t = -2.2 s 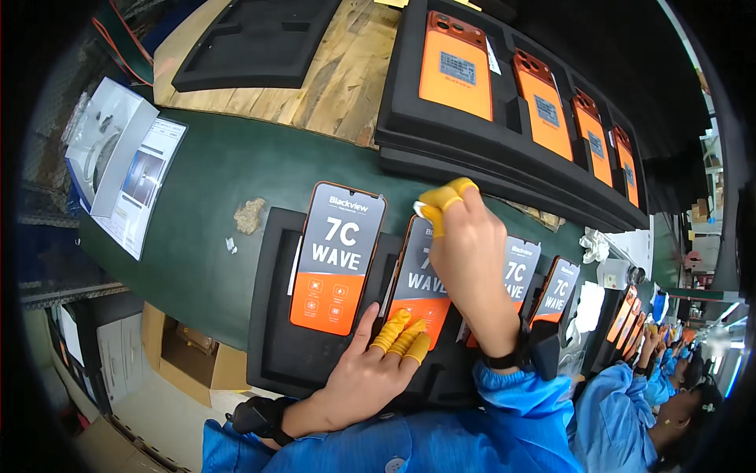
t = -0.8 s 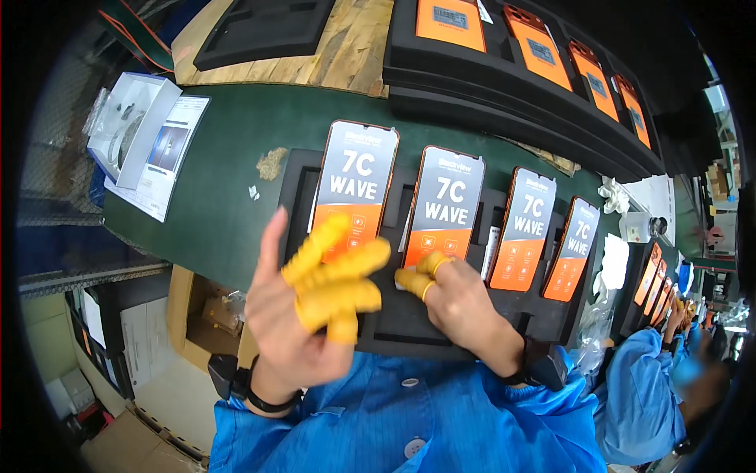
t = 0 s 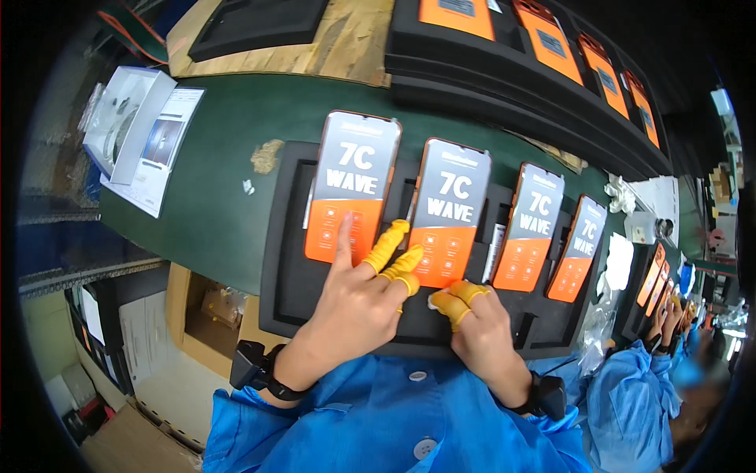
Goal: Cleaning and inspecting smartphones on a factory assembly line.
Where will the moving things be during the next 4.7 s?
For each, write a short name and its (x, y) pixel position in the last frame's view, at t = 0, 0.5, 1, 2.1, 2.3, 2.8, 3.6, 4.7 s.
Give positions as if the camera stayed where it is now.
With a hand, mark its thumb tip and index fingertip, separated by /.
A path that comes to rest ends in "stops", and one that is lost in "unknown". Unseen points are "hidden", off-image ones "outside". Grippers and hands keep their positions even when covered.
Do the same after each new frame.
orange smartphone: (576, 250) (576, 250) (576, 250) (576, 250) (576, 250) (576, 250) (576, 250) (551, 245)
small white wipe: (433, 302) (390, 146) (348, 118) (339, 224) (338, 246) hidden hidden hidden
left hand: (387, 293)/(401, 286) (352, 297)/(352, 295) (361, 294)/(357, 294) (299, 297)/(304, 297) (280, 267)/(291, 255) (305, 263)/(326, 239) (269, 273)/(290, 248) (480, 271)/(492, 204)
right hand: (461, 312)/(444, 293) (413, 162)/(397, 139) (378, 127)/(362, 109) (344, 223)/(331, 210) (352, 276)/(343, 269) (423, 263)/(400, 245) (473, 270)/(462, 247) (511, 275)/(557, 240)

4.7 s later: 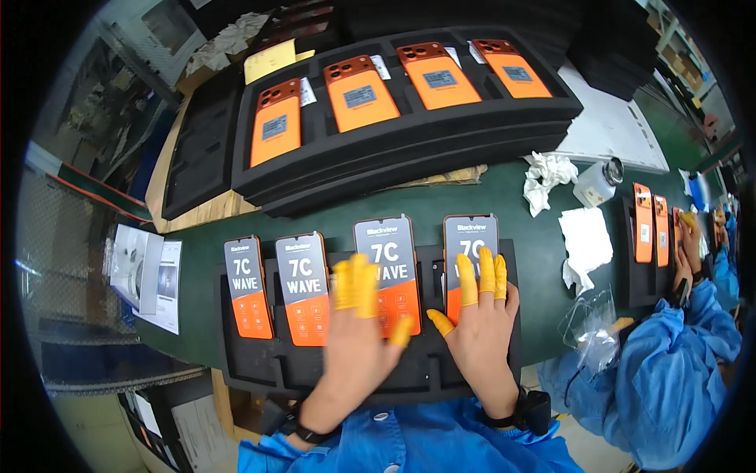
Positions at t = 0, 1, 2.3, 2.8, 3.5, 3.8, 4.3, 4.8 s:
orange smartphone: (248, 287) (248, 287) (232, 288) (257, 289) (246, 290) stops
orange smartphone: (305, 289) (305, 289) (309, 284) (333, 290) (299, 290) stops
clear protective film: hidden hidden hidden hidden hidden hidden (468, 293) (537, 171)
left hand: (393, 321)/(358, 266) (369, 289)/(360, 255) (227, 311)/(217, 278) (234, 303)/(230, 287) (225, 300)/(214, 288) (256, 316)/(241, 307) (426, 389)/(435, 373) (454, 375)/(447, 356)
right hand: (442, 311)/(468, 260) (490, 301)/(494, 276) (300, 303)/(304, 291) (371, 302)/(373, 242) (340, 313)/(335, 299) (458, 337)/(457, 316) (464, 340)/(457, 327) (576, 143)/(569, 126)

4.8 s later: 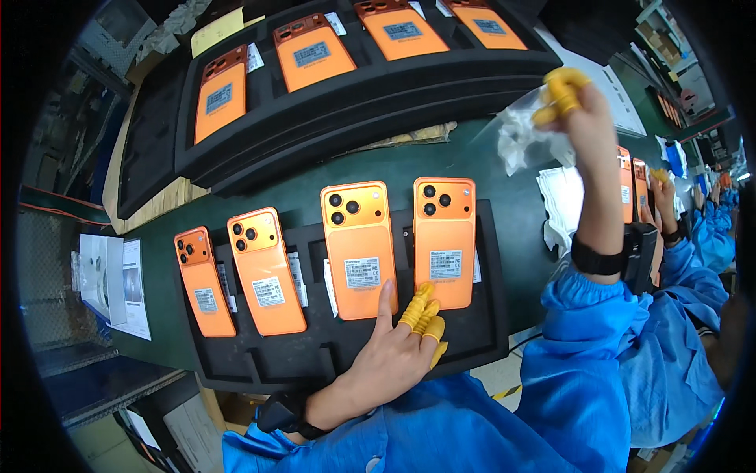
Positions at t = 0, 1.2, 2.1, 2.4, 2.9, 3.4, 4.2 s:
orange smartphone: (444, 242) (416, 249) stops
crumpled clear plastic films: hidden (393, 342) (230, 376) (236, 361) (230, 381) stops
left hand: (436, 348)/(427, 328) (336, 332)/(334, 309) (245, 388)/(246, 383) (231, 361)/(233, 356) (214, 363)/(215, 362) (173, 383)/(169, 377) (365, 350)/(365, 337)
right hand: (553, 99)/(545, 82) (429, 370)/(420, 352) (276, 361)/(246, 320) (314, 354)/(291, 323) (331, 350)/(313, 333) (375, 326)/(363, 302) (407, 210)/(398, 193)

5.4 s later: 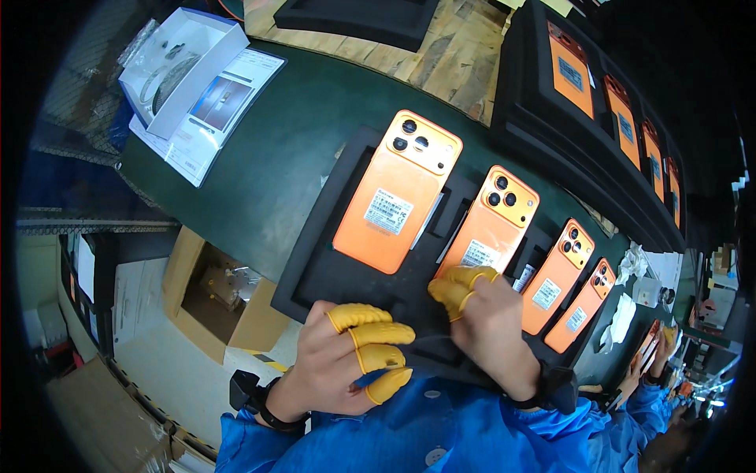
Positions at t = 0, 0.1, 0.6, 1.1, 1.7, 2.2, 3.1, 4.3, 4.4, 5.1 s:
clear protective film sheets: hidden hidden hidden (478, 339) (389, 353) (389, 328) (366, 362) (390, 355) (372, 354) (376, 369)
left hand: (404, 375)/(392, 365) (415, 372)/(406, 364) (433, 345)/(425, 329) (463, 394)/(452, 360) (376, 366)/(357, 358) (371, 317)/(357, 310) (329, 347)/(315, 337) (348, 345)/(329, 320) (346, 339)/(325, 317) (355, 351)/(359, 345)
right hand: (450, 306)/(452, 297) (461, 289)/(463, 278) (548, 202)/(546, 191) (521, 376)/(529, 343) (362, 258)/(358, 241) (389, 231)/(377, 219) (454, 436)/(494, 416) outside (407, 472)/(420, 455) (434, 414)/(418, 385)

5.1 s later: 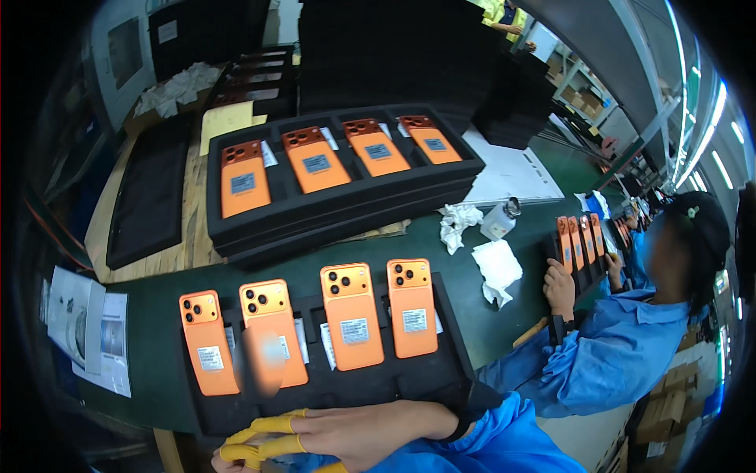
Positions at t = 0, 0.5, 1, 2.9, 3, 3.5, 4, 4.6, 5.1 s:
clear protective film sheets: (264, 452) (260, 457) (222, 466) hidden hidden hidden hidden hidden hidden
white cleaning tissue: hidden hidden hidden (473, 281) (471, 303) (443, 359) (536, 210) (535, 210) (401, 286)
left hand: (260, 450)/(255, 443) outside/(219, 440) outside/(218, 470) (374, 367)/(377, 361) (403, 370)/(399, 350) (429, 372)/(424, 354) (404, 360)/(406, 352) (409, 367)/(411, 365) (417, 364)/(420, 357)
right hand: (306, 463)/(263, 445) (297, 449)/(269, 433) (350, 374)/(344, 345) (490, 275)/(476, 266) (488, 301)/(475, 291) (456, 369)/(451, 341) (540, 213)/(543, 206) (538, 215)/(537, 206) (411, 295)/(403, 278)

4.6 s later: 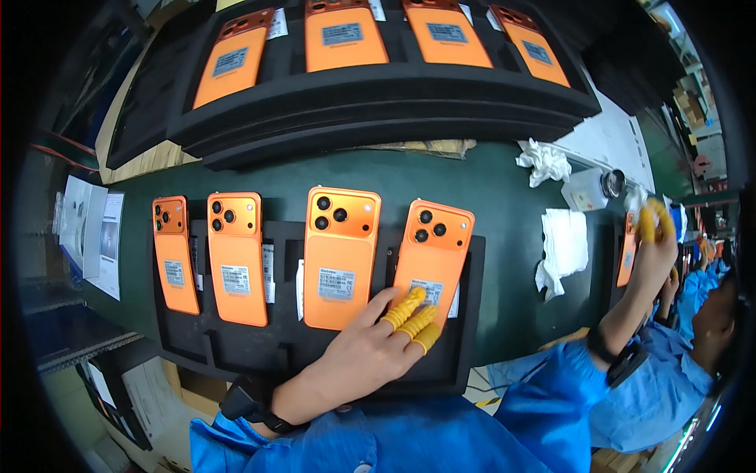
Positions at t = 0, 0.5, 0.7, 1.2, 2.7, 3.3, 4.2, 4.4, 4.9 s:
orange smartphone: (339, 258) (339, 258) (339, 258) (339, 258) (339, 258) (339, 258) (339, 258) (339, 258) (342, 277)
orange smartphone: (431, 265) (436, 268) (428, 271) (423, 278) (424, 269) (428, 266) (419, 277) stops
white cleaning tissue: (635, 201) (434, 234) (449, 222) (418, 215) (415, 196) (468, 217) (503, 265) (494, 276) (333, 212)
left hand: (407, 342)/(410, 341) (418, 342)/(426, 333) (417, 342)/(428, 328) (415, 349)/(431, 331) (412, 342)/(406, 342) (410, 341)/(418, 332) (154, 317)/(141, 300) (162, 333)/(150, 318) (352, 370)/(348, 330)
right hand: (636, 210)/(638, 198) (445, 250)/(440, 226) (458, 247)/(448, 217) (444, 243)/(433, 221) (439, 234)/(436, 211) (468, 228)/(476, 216) (507, 276)/(512, 257) (497, 286)/(500, 270) (354, 232)/(349, 212)

